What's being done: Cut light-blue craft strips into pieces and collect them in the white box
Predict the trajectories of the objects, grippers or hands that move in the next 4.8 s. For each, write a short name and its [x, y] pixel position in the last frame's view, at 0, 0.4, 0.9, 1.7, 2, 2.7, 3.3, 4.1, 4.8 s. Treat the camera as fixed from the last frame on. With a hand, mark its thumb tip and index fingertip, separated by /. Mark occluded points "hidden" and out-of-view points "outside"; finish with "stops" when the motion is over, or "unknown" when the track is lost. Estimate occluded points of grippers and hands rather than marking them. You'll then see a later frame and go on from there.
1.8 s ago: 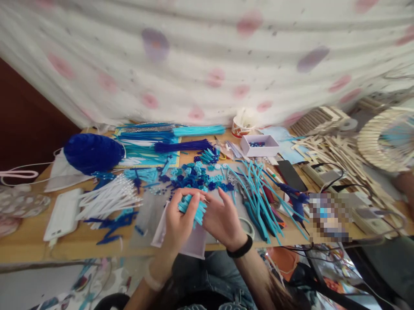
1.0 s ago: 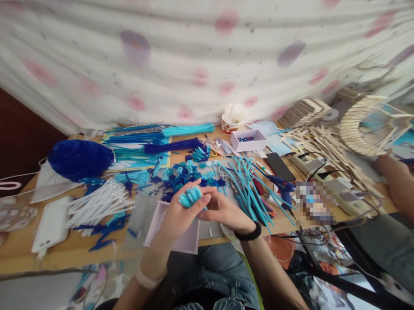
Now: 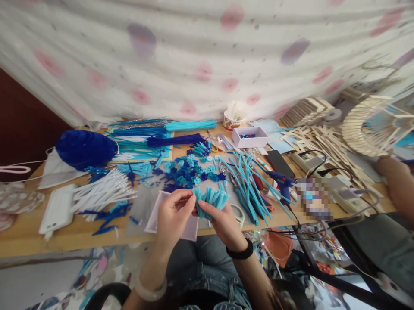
small handful of light-blue pipe cleaner pieces: hidden [183, 196] [178, 193] [180, 197] [174, 195] [171, 198] [171, 200] [176, 198] [181, 203]
left hand: [196, 195]/[194, 196] [198, 193]/[193, 194] [190, 184]/[192, 189] [195, 192]/[194, 197] [185, 187]/[186, 191] [185, 197]/[184, 201] [182, 197]/[177, 207] [185, 195]/[191, 200] [198, 200]/[196, 205]
right hand: [199, 201]/[197, 195] [197, 198]/[198, 194] [193, 195]/[196, 197] [190, 201]/[193, 202] [193, 199]/[193, 202] [194, 205]/[196, 213] [190, 210]/[192, 215] [186, 203]/[185, 204] [191, 206]/[192, 198]

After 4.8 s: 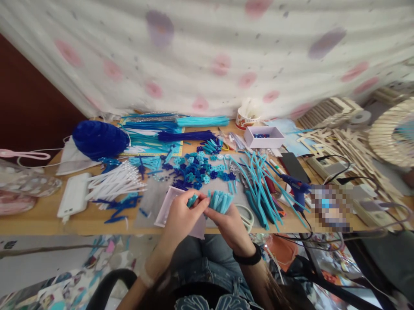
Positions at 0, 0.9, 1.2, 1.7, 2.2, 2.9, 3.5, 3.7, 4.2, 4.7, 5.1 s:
bundle of cut light-blue pipe cleaner pieces: [220, 202] [223, 200] [222, 199] [220, 200] [226, 200] [226, 197] [221, 199] [223, 199] [225, 202] [230, 200] [225, 201]
small handful of light-blue pipe cleaner pieces: [192, 201] [189, 191] [195, 190] [191, 195] [192, 193] [190, 193] [185, 187] [190, 191] [197, 199] [189, 197] [193, 197]
left hand: [210, 199]/[208, 204] [201, 183]/[199, 191] [202, 184]/[205, 192] [207, 192]/[202, 195] [205, 186]/[200, 196] [206, 188]/[203, 191] [192, 176]/[192, 184] [211, 186]/[202, 185] [217, 200]/[211, 202] [200, 189]/[197, 192] [213, 193]/[207, 193]
right hand: [203, 206]/[203, 197] [208, 200]/[208, 203] [205, 198]/[205, 199] [206, 201]/[207, 204] [209, 199]/[208, 199] [212, 197]/[211, 199] [207, 197]/[203, 201] [209, 197]/[205, 210] [206, 208]/[201, 208] [218, 200]/[211, 202] [223, 194]/[208, 202]

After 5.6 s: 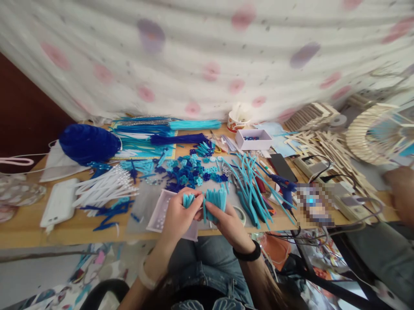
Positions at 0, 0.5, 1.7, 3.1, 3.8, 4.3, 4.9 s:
bundle of cut light-blue pipe cleaner pieces: [216, 200] [217, 198] [220, 200] [222, 201] [212, 195] [217, 190] [267, 220]
small handful of light-blue pipe cleaner pieces: [188, 200] [187, 198] [185, 197] [186, 198] [190, 191] [181, 189] [225, 285]
left hand: [205, 195]/[202, 198] [205, 192]/[198, 193] [199, 186]/[195, 195] [199, 189]/[196, 198] [201, 181]/[199, 189] [188, 175]/[188, 189] [258, 294]/[240, 280]
right hand: [206, 203]/[200, 198] [208, 199]/[204, 198] [204, 199]/[201, 195] [208, 197]/[201, 201] [198, 193]/[196, 189] [202, 187]/[200, 193] [250, 212]/[248, 214]

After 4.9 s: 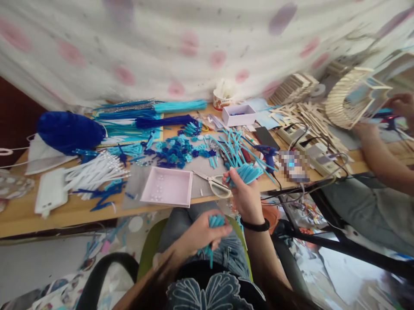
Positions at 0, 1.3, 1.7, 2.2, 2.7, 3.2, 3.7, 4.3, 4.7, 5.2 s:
bundle of cut light-blue pipe cleaner pieces: [246, 174] [260, 186] [254, 187] [242, 175] [231, 169] [221, 165] [213, 165] [214, 164] [206, 165] [205, 164]
small handful of light-blue pipe cleaner pieces: [213, 231] hidden [221, 231] [177, 175] [182, 183] [179, 183] [177, 184] [178, 185] [172, 177] [172, 177]
right hand: [230, 169]/[230, 173] [245, 179]/[244, 183] [239, 180]/[238, 184] [226, 170]/[227, 176] [216, 166]/[218, 173] [206, 163]/[209, 170] [198, 165]/[199, 174] [197, 165]/[199, 172] [192, 166]/[191, 172] [191, 166]/[190, 169]

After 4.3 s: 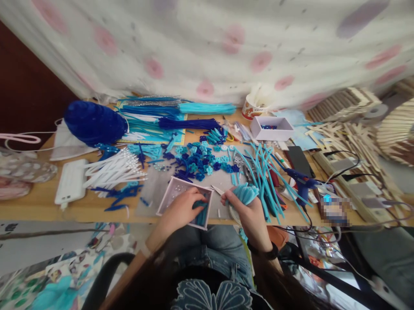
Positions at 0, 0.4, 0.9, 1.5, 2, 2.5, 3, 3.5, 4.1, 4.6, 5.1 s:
bundle of cut light-blue pipe cleaner pieces: [245, 194] [237, 195] [237, 194] [235, 198] [236, 198] [236, 194] [232, 195] [237, 190] stops
small handful of light-blue pipe cleaner pieces: [201, 212] [209, 225] stops
left hand: [203, 206]/[209, 203] [201, 193]/[207, 192] [210, 180]/[208, 183] [214, 186]/[208, 189] [223, 194]/[218, 191] [212, 183]/[206, 191] [224, 189]/[215, 194] [203, 174]/[200, 185] [202, 169]/[195, 192] [217, 185]/[210, 191] [204, 174]/[199, 185]
right hand: [225, 191]/[225, 198] [221, 194]/[217, 198] [221, 195]/[216, 194] [219, 200]/[212, 198] [228, 188]/[221, 216] [224, 190]/[214, 207] [215, 198]/[211, 203] [221, 186]/[217, 193] [224, 190]/[212, 203] [224, 194]/[221, 206] [221, 189]/[218, 205]

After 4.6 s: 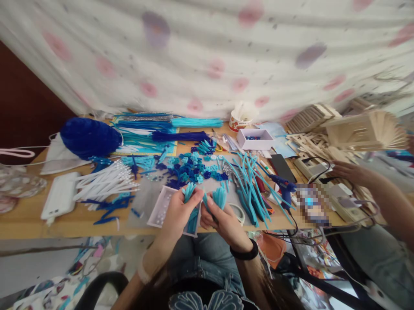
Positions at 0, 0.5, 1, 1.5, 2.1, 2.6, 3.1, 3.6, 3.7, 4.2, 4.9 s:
bundle of cut light-blue pipe cleaner pieces: [219, 196] [219, 195] [220, 192] [223, 194] [221, 198] [218, 199] [217, 201] [216, 202] [217, 203] [213, 207] [211, 210]
left hand: [203, 189]/[198, 196] [190, 179]/[187, 190] [196, 178]/[190, 198] [214, 197]/[208, 195] [205, 195]/[201, 197] [202, 191]/[199, 199] [205, 193]/[198, 195] [196, 187]/[196, 195] [191, 185]/[192, 196] [206, 196]/[204, 199] [211, 208]/[206, 205]
right hand: [208, 197]/[207, 209] [206, 192]/[205, 209] [208, 191]/[201, 202] [217, 196]/[213, 210] [214, 196]/[211, 206] [211, 196]/[206, 208] [210, 197]/[209, 212] [205, 198]/[202, 212] [207, 199]/[198, 212] [205, 209]/[198, 223] [205, 217]/[200, 229]

